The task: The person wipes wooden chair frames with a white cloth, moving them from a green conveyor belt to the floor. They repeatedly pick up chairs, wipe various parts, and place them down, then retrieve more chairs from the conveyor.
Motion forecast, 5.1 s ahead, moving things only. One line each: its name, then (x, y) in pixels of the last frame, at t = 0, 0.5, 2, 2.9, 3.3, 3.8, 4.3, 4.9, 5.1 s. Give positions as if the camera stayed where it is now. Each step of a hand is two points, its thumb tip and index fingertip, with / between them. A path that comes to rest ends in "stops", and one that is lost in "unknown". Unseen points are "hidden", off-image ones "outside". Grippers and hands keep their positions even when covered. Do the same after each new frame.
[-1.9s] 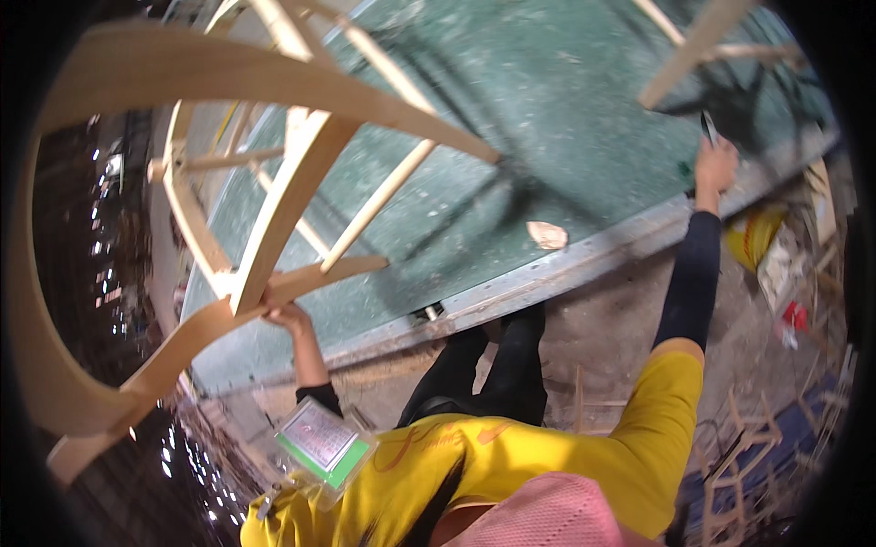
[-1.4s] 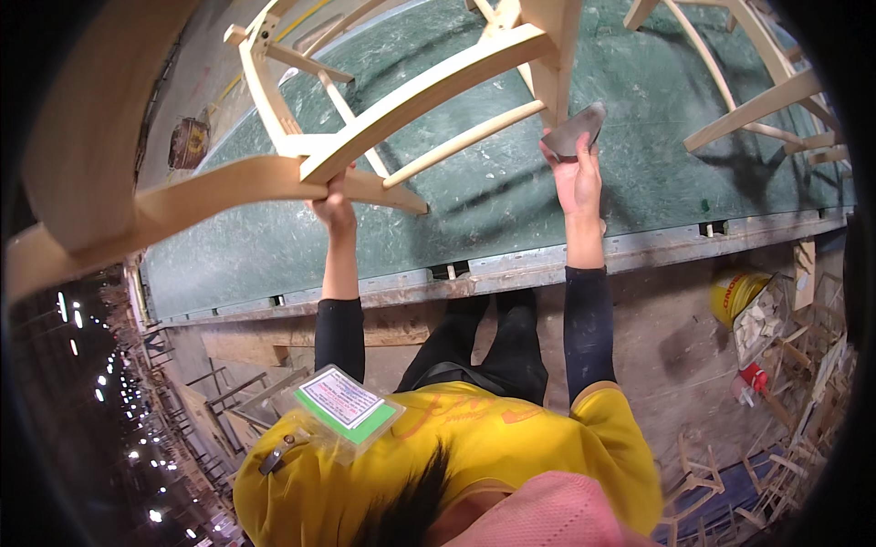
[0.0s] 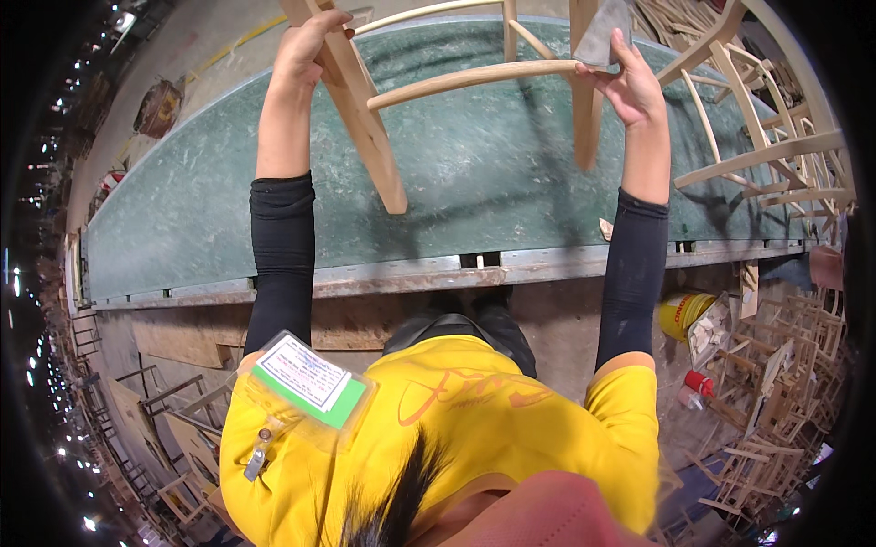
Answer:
wooden chair frame: (458, 41) (459, 25) outside (482, 1) outside outside (516, 61) (562, 107) (554, 113)
grey sandpaper piece: (602, 34) (591, 68) outside (481, 10) (501, 12) (629, 7) (768, 85) hidden hidden
left hand: (346, 14)/(343, 18) (347, 4)/(346, 8) outside outside outside outside (483, 161)/(468, 135) (359, 19)/(354, 15) (361, 31)/(368, 29)
right hand: (614, 32)/(600, 32) (602, 68)/(593, 60) outside/(493, 2) (472, 2)/(485, 16) (492, 3)/(497, 20) (631, 5)/(625, 6) (754, 68)/(754, 55) (717, 184)/(721, 151) (725, 195)/(723, 163)

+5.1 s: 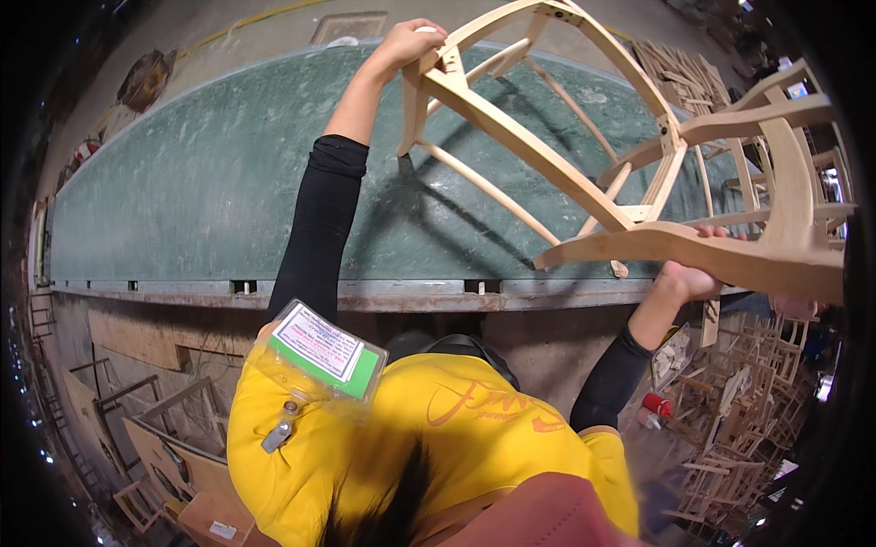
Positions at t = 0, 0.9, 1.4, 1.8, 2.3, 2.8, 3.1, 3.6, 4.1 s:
wooden chair frame: (602, 164) (543, 135) (508, 142) (464, 167) stops
grey sandpaper piece: hidden hidden hidden hidden (443, 382) (488, 420) (487, 450) stops
small white cloth piece: (426, 30) (353, 159) (394, 398) (432, 423) (470, 446) (491, 449) (485, 454) (491, 461) (498, 470)
left hand: (439, 36)/(442, 36) (366, 162)/(359, 160) (399, 397)/(397, 395) (460, 437)/(459, 436) (478, 446)/(477, 445) (500, 444)/(502, 442) (490, 452)/(490, 449) (526, 448)/(524, 448) (497, 476)/(490, 466)
right hand: (734, 258)/(736, 234) (578, 180)/(572, 158) (526, 211)/(509, 189) (528, 257)/(507, 235) (472, 395)/(459, 393) (501, 430)/(500, 424) (498, 459)/(495, 453) (506, 462)/(501, 458) (508, 456)/(504, 450)

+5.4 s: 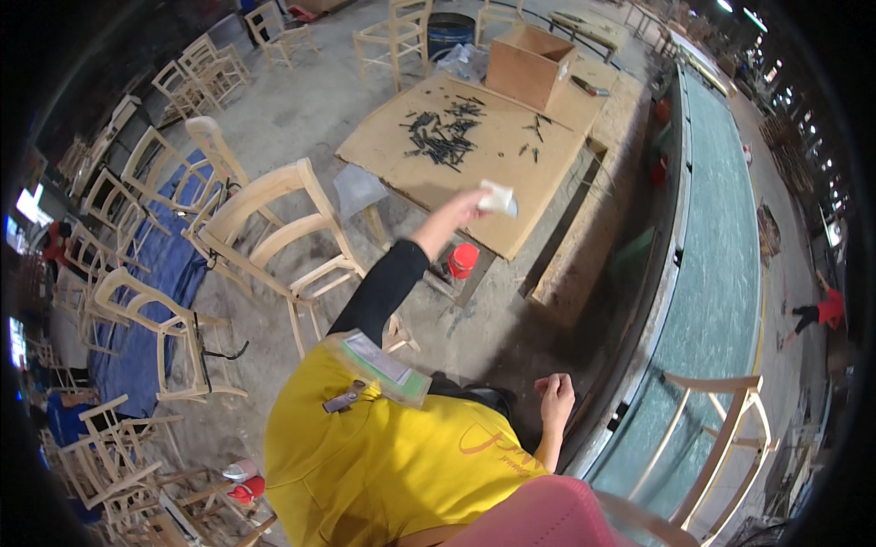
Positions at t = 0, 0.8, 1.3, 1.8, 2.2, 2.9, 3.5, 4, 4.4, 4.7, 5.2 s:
grey sandpaper piece: (505, 205) (482, 177) (482, 177) (482, 177) (482, 177) (482, 177) (482, 177) (482, 177) (482, 177) (482, 177) hidden
small white cloth piece: (493, 197) (434, 346) (433, 334) (481, 371) (505, 395) (411, 376) (378, 385) (381, 390) (384, 345) (433, 431) (418, 457)
crumpled beige rag: hidden outside outside outside (542, 515) (563, 428) (483, 324) (469, 264) (444, 197) (385, 206) (392, 335)
left hand: (487, 188)/(490, 190) (435, 340)/(434, 337) (434, 334)/(438, 328) (484, 371)/(489, 364) (505, 392)/(510, 384) (407, 377)/(404, 368) (377, 384)/(372, 379) (379, 392)/(373, 392) (383, 352)/(375, 352) (432, 435)/(428, 439) (422, 462)/(420, 466)
right hand: (555, 374)/(547, 381) (532, 389)/(533, 389) (532, 462)/(531, 464) outside (531, 540)/(525, 545) (568, 418)/(567, 423) (477, 324)/(490, 323) (463, 266)/(463, 268) (442, 195)/(442, 198) (386, 209)/(387, 215) (392, 340)/(397, 338)

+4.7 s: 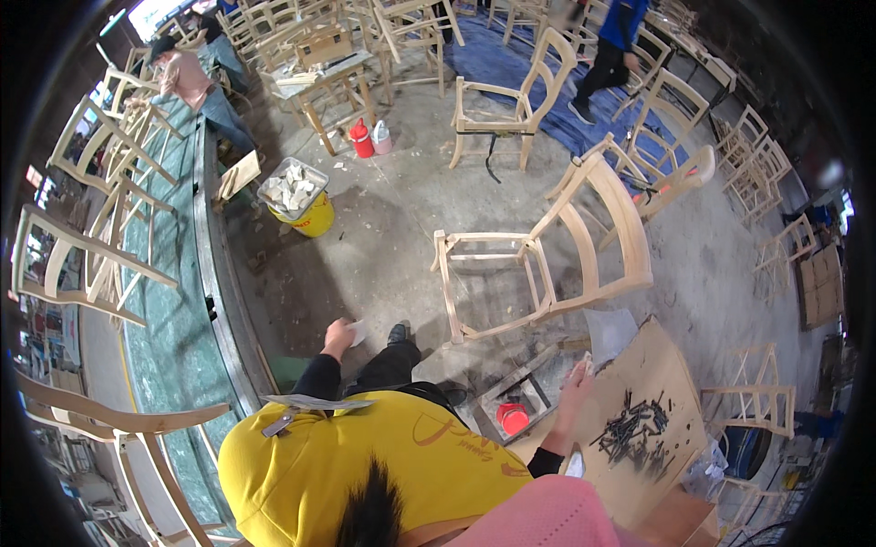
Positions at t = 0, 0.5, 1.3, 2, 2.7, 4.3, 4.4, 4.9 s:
small white cloth piece: (356, 332) (339, 308) (294, 305) (305, 213) (280, 193) hidden hidden hidden
crumpled beige rag: (583, 366) (454, 334) (396, 201) (358, 107) (313, 74) hidden hidden hidden
left hand: (352, 330)/(351, 325) (333, 310)/(331, 306) (290, 303)/(289, 306) (300, 211)/(298, 214) (278, 192)/(275, 198) (290, 187)/(286, 195) (295, 183)/(293, 190) (308, 187)/(304, 196)
right hand: (579, 367)/(574, 366) (450, 332)/(452, 337) (398, 202)/(410, 205) (362, 110)/(364, 114) (315, 75)/(318, 77) (298, 179)/(292, 180) (301, 180)/(294, 182) (304, 183)/(298, 184)

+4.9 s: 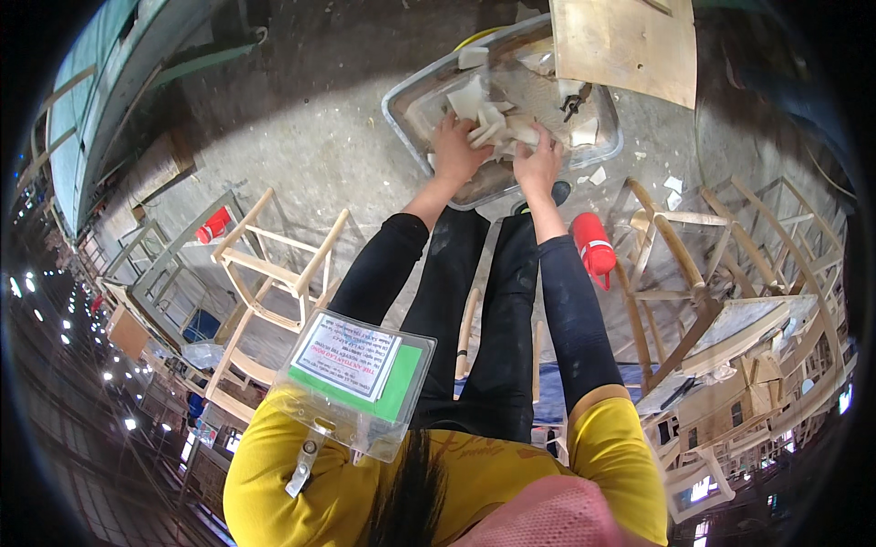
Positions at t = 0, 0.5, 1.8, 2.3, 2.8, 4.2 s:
bunch of white cloth scraps: (493, 123) (523, 147) (497, 99) (475, 120) (449, 169) (503, 236)
left hand: (490, 149)/(477, 129) (538, 174)/(525, 132) (481, 108)/(484, 76) (472, 133)/(477, 101) (471, 180)/(467, 152) (515, 246)/(495, 204)
right hand: (519, 142)/(536, 125) (533, 134)/(537, 135) (528, 127)/(545, 102) (524, 127)/(526, 107) (563, 136)/(577, 122) (557, 200)/(491, 193)

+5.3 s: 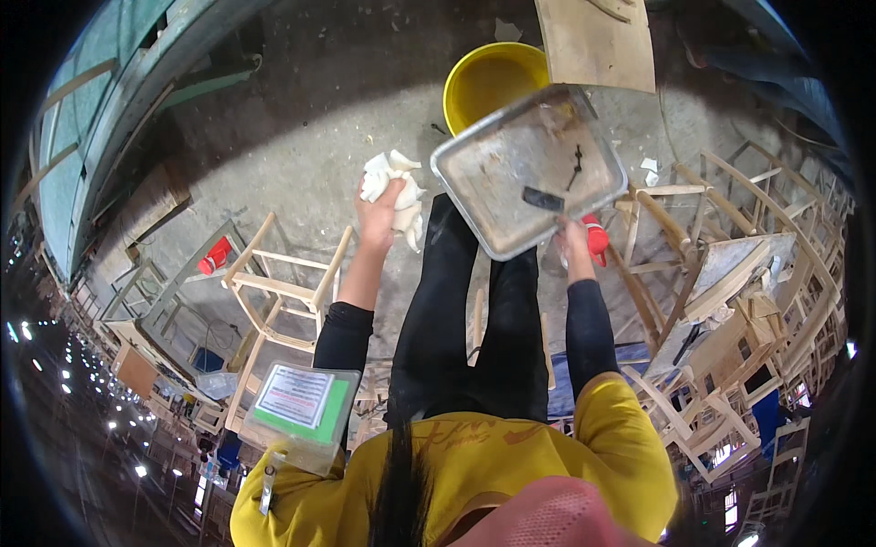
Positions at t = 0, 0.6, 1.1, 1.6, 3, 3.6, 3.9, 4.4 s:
bunch of white cloth scraps: (391, 189) (396, 176) (392, 222) (407, 262) (301, 276) (245, 220) (246, 229) (229, 216)
rectangular metal tray: (530, 170) (574, 218) (521, 123) (370, 24) (370, 24) (370, 24) (370, 24) hidden
left hand: (404, 179)/(395, 166) (407, 171)/(395, 156) (401, 214)/(392, 202) (413, 255)/(400, 245) (296, 271)/(290, 269) (238, 215)/(236, 214) (237, 219)/(238, 221) (221, 207)/(220, 206)
right hand: (555, 207)/(558, 204) (578, 267)/(580, 264) (528, 172)/(527, 171) (582, 184)/(575, 184) (575, 140)/(571, 137) (473, 20)/(471, 20) (471, 21)/(471, 21) (487, 46)/(489, 37)

